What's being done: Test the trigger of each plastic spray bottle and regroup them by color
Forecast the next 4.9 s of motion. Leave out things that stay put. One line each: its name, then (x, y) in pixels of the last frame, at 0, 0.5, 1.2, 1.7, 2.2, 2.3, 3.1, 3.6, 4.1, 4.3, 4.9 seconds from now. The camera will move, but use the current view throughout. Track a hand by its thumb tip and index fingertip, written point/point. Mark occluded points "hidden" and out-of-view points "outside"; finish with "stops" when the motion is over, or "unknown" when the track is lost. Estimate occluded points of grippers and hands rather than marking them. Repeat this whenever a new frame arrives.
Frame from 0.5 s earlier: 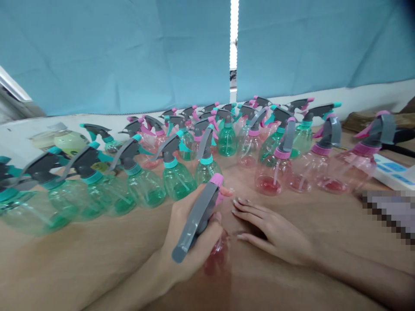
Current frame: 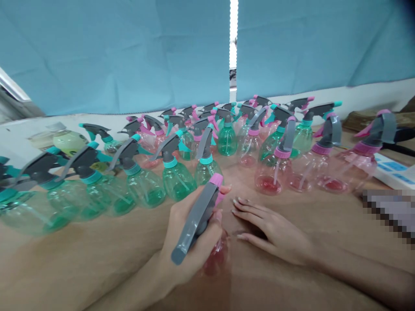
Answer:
left hand: (217, 213)/(229, 193) (217, 213)/(230, 194) (218, 214)/(229, 192) (215, 225)/(225, 215) (217, 217)/(226, 199) (217, 217)/(227, 201) (218, 215)/(229, 202) (217, 213)/(231, 198) (221, 218)/(229, 208) (221, 218)/(228, 214) (222, 215)/(227, 195)

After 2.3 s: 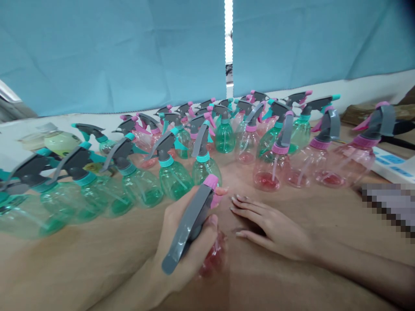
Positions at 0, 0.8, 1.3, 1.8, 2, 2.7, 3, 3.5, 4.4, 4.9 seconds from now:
left hand: (214, 216)/(224, 200) (215, 214)/(226, 200) (214, 212)/(228, 196) (217, 217)/(226, 207) (217, 217)/(224, 213) (219, 214)/(223, 193) (216, 213)/(225, 192) (215, 211)/(225, 196) (218, 210)/(225, 201) (216, 210)/(224, 206)

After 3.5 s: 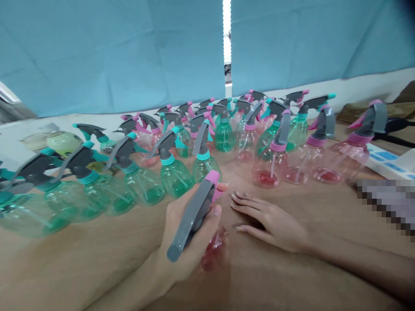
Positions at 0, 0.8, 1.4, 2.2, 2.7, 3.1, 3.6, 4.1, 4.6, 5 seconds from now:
left hand: (216, 205)/(225, 191) (218, 204)/(225, 196) (217, 204)/(225, 201) (216, 200)/(225, 187) (217, 203)/(225, 182) (217, 203)/(226, 186) (218, 205)/(225, 193) stops

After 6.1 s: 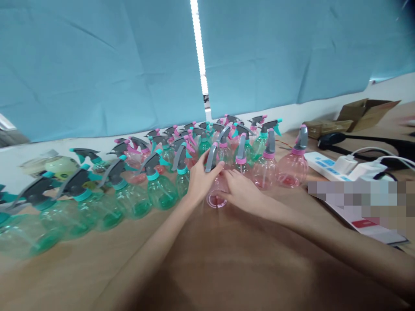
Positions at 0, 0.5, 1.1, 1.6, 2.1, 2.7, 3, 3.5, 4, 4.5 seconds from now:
pink spray bottle with grey trigger: (215, 182) (213, 175) (214, 173) (212, 172) (214, 174) (211, 175) stops
pink spray bottle with grey trigger: (240, 167) (240, 167) (240, 167) (241, 170) (243, 174) (222, 223) (193, 225) (185, 224) (176, 222) (174, 222)
left hand: (222, 163)/(216, 151) (208, 228)/(214, 215) (218, 197)/(213, 193) (218, 172)/(202, 167) (224, 198)/(208, 181) (234, 211)/(229, 190) (201, 207)/(201, 188) unknown
right hand: (216, 192)/(216, 175) (215, 184)/(213, 167) (251, 177)/(252, 181) (239, 174)/(246, 155) (239, 182)/(245, 166) (208, 266)/(211, 224) (180, 271)/(183, 214) (210, 254)/(203, 216) stops

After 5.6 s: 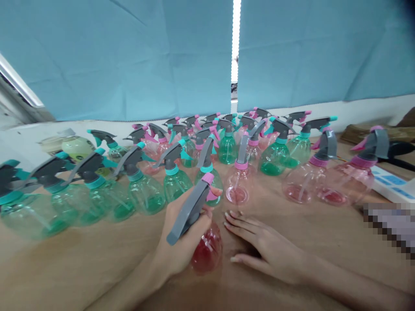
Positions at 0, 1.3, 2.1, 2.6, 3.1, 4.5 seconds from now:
left hand: (206, 213)/(216, 192) (205, 213)/(218, 194) (207, 211)/(218, 190) (207, 213)/(216, 200) (208, 213)/(213, 209) (209, 208)/(216, 198)

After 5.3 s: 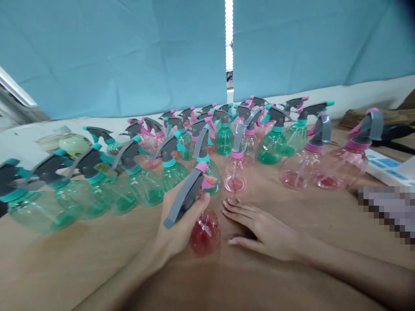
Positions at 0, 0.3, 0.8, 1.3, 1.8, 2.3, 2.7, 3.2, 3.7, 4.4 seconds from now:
pink spray bottle with grey trigger: (199, 214) (199, 214) (199, 214) (199, 214) (200, 215) (217, 218) (280, 207) (273, 168) (269, 159) (270, 155)
left hand: (207, 194)/(211, 187) (206, 194)/(210, 186) (206, 194)/(211, 179) (206, 197)/(211, 186) (204, 201)/(208, 201) (226, 191)/(227, 183) (302, 191)/(287, 166) (249, 210)/(243, 197) (255, 207)/(254, 197) (278, 210)/(289, 206)

